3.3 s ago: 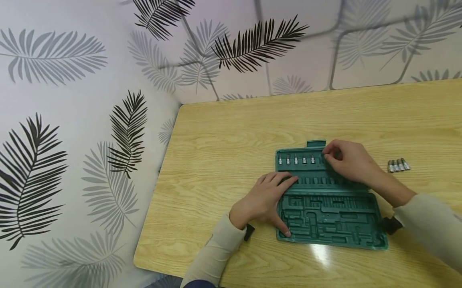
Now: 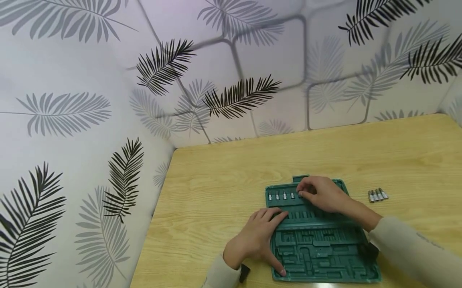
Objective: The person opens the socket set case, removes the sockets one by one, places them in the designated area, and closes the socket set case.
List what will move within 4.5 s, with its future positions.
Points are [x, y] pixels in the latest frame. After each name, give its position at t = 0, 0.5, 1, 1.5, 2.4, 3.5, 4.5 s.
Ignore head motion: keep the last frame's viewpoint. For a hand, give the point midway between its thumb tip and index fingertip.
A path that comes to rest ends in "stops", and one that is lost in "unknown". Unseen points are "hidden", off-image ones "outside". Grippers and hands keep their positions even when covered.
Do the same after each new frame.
small silver bit socket: [300, 194] [315, 182] hidden hidden [388, 195] stops
right hand: [294, 189] [308, 176] [342, 173] [371, 180] [375, 184] [295, 186] [288, 185]

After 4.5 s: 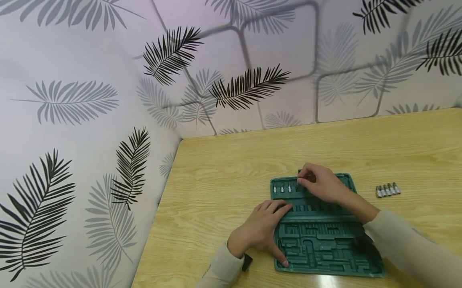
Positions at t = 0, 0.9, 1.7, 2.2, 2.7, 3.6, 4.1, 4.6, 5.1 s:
small silver bit socket: [298, 182] hidden hidden [401, 188] stops
small silver bit socket: [289, 189] [289, 189] [289, 189] [289, 189] [289, 189] [289, 189] [289, 188] [295, 181] [326, 177]
right hand: [294, 177] [370, 168] [392, 180] [390, 178] [344, 175] [287, 181] [285, 184] [292, 178] [318, 173]

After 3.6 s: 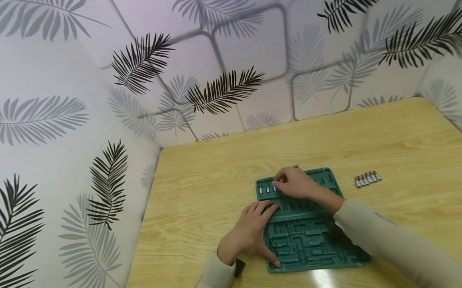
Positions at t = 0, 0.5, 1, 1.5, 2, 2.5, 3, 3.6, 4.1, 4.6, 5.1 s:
small silver bit socket: [274, 188] [274, 187] [279, 180] [308, 173] [321, 169] [332, 167] [339, 166] [359, 163] [372, 166] [380, 168] [381, 171]
right hand: [272, 181] [270, 183] [276, 177] [300, 170] [314, 166] [325, 164] [332, 163] [349, 160] [360, 162] [367, 163] [369, 166]

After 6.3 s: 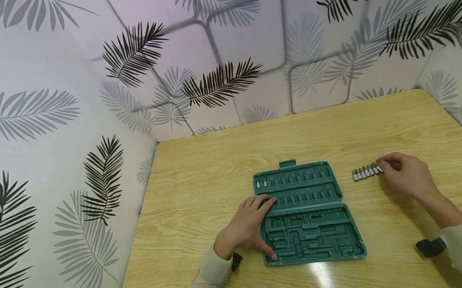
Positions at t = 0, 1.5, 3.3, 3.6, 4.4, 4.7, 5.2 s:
right hand: [369, 161] [339, 156] [272, 168] [268, 172] [263, 176] stops

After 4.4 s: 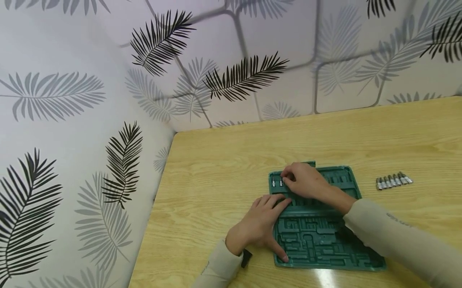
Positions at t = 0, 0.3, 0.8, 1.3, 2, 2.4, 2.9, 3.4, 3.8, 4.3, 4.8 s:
small silver bit socket: [281, 182] [281, 183] [281, 179] [281, 180] [301, 165] [323, 162] [361, 162] [392, 161] [407, 167] [408, 171] [409, 172]
right hand: [279, 176] [278, 177] [277, 177] [277, 180] [298, 164] [318, 161] [353, 161] [381, 161] [395, 164] [397, 168] [398, 170]

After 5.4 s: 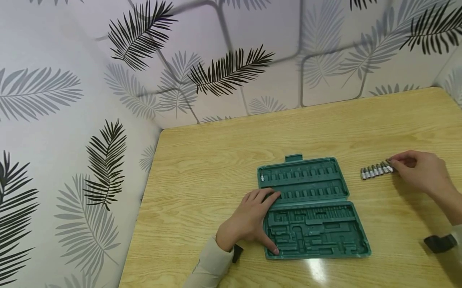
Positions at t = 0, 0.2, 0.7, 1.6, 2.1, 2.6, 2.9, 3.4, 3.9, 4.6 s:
right hand: [383, 160] [383, 161] [382, 159] [351, 148] [314, 149] [288, 154] [281, 157] [272, 163] [264, 169] [261, 171]

